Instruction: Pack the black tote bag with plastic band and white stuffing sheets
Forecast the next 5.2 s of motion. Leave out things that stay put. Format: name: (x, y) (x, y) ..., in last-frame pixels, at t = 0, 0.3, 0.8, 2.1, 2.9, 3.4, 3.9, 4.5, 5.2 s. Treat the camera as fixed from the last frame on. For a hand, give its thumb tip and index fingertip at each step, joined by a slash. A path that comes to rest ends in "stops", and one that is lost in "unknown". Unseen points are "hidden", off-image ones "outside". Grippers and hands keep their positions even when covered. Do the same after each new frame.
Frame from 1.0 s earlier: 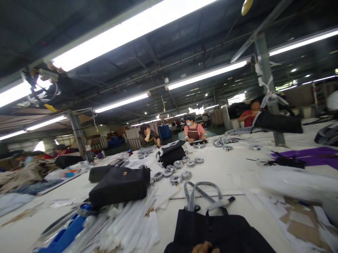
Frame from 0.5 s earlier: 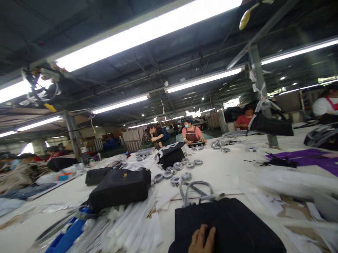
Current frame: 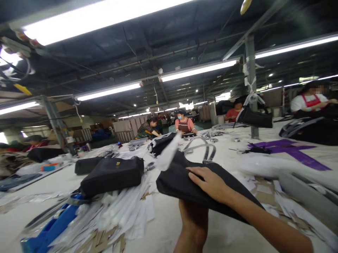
black tote bag: (203, 186) (215, 224) (214, 232) (207, 225) stops
long translucent plastic band: (169, 151) (134, 188) (134, 188) (137, 222) (135, 218) (135, 221) (133, 219) (126, 218) (164, 189)
left hand: (188, 186)/(193, 177) (192, 223)/(194, 209) outside (128, 218)/(123, 213) (115, 221)/(112, 219) (108, 217)/(109, 214) (93, 209)/(91, 220) (125, 226)/(128, 226) (179, 209)/(180, 203)
right hand: (190, 174)/(186, 169) (191, 218)/(189, 208) (193, 240)/(188, 221) (193, 245)/(189, 222) (195, 246)/(190, 225) (195, 249)/(190, 223) (197, 244)/(190, 227) (193, 247)/(189, 223) (194, 241)/(189, 221)

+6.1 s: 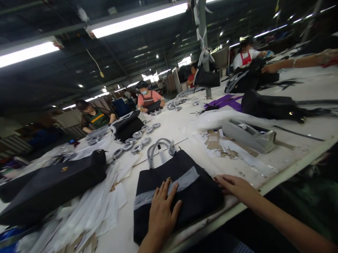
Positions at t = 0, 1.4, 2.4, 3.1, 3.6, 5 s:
long translucent plastic band: (168, 187) (166, 189) (170, 189) (168, 192) (172, 188) (176, 186)
short translucent plastic strip: hidden hidden hidden (215, 167) (164, 189) (159, 189)
left hand: (180, 201)/(178, 184) (177, 203)/(178, 186) (192, 206)/(190, 187) (196, 205)/(193, 188) (200, 209)/(191, 186) (176, 200)/(174, 186)

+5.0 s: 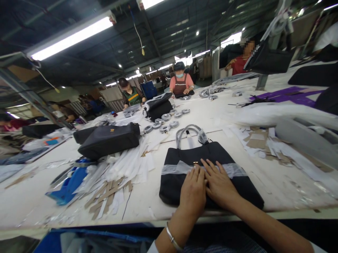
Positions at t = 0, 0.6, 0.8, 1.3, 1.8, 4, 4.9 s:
black tote bag: (206, 177) (204, 179) (203, 186) (193, 190) (195, 182) (194, 177) (194, 177)
long translucent plastic band: (203, 170) (200, 172) (199, 177) (191, 188) (185, 175) (189, 177) (189, 177)
left hand: (203, 182)/(202, 169) (208, 187)/(202, 171) (195, 185)/(198, 174) (198, 188)/(195, 173) (197, 189)/(192, 171) (192, 187)/(193, 171) (195, 187)/(192, 171)
right hand: (204, 181)/(196, 166) (228, 166)/(231, 152) (230, 188)/(228, 171) (202, 176)/(201, 176) (178, 157)/(179, 159) unknown

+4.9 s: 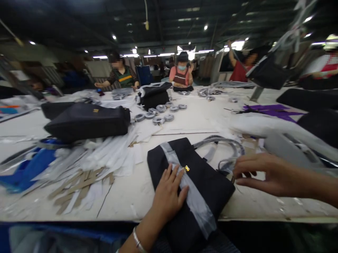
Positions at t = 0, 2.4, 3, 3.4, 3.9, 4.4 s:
long translucent plastic band: (187, 186) (187, 186) (187, 186) (187, 186) (178, 179) (181, 177)

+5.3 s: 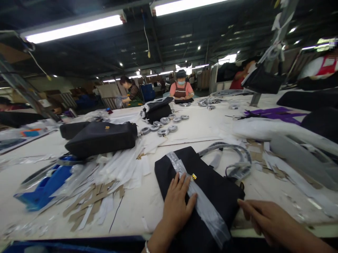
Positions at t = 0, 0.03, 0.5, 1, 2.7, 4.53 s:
black tote bag: (198, 195) (198, 195) (199, 186) (207, 191) (199, 182) (197, 194)
long translucent plastic band: (196, 193) (196, 193) (201, 181) (206, 181) (201, 184) (201, 184)
left hand: (194, 195)/(191, 177) (194, 195)/(191, 177) (201, 191)/(190, 172) (167, 177)/(162, 171) outside (236, 154)/(232, 152)
right hand: (234, 201)/(245, 222) (235, 204)/(241, 222) (238, 176)/(235, 168) (238, 196)/(231, 178) unknown

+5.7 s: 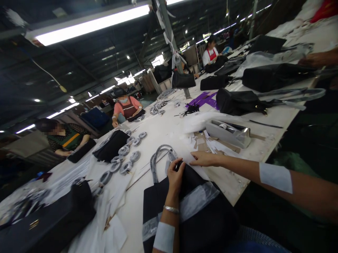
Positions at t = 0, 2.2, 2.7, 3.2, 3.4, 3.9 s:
black tote bag: (187, 211) hidden (185, 171) (185, 197) (187, 205) (189, 209)

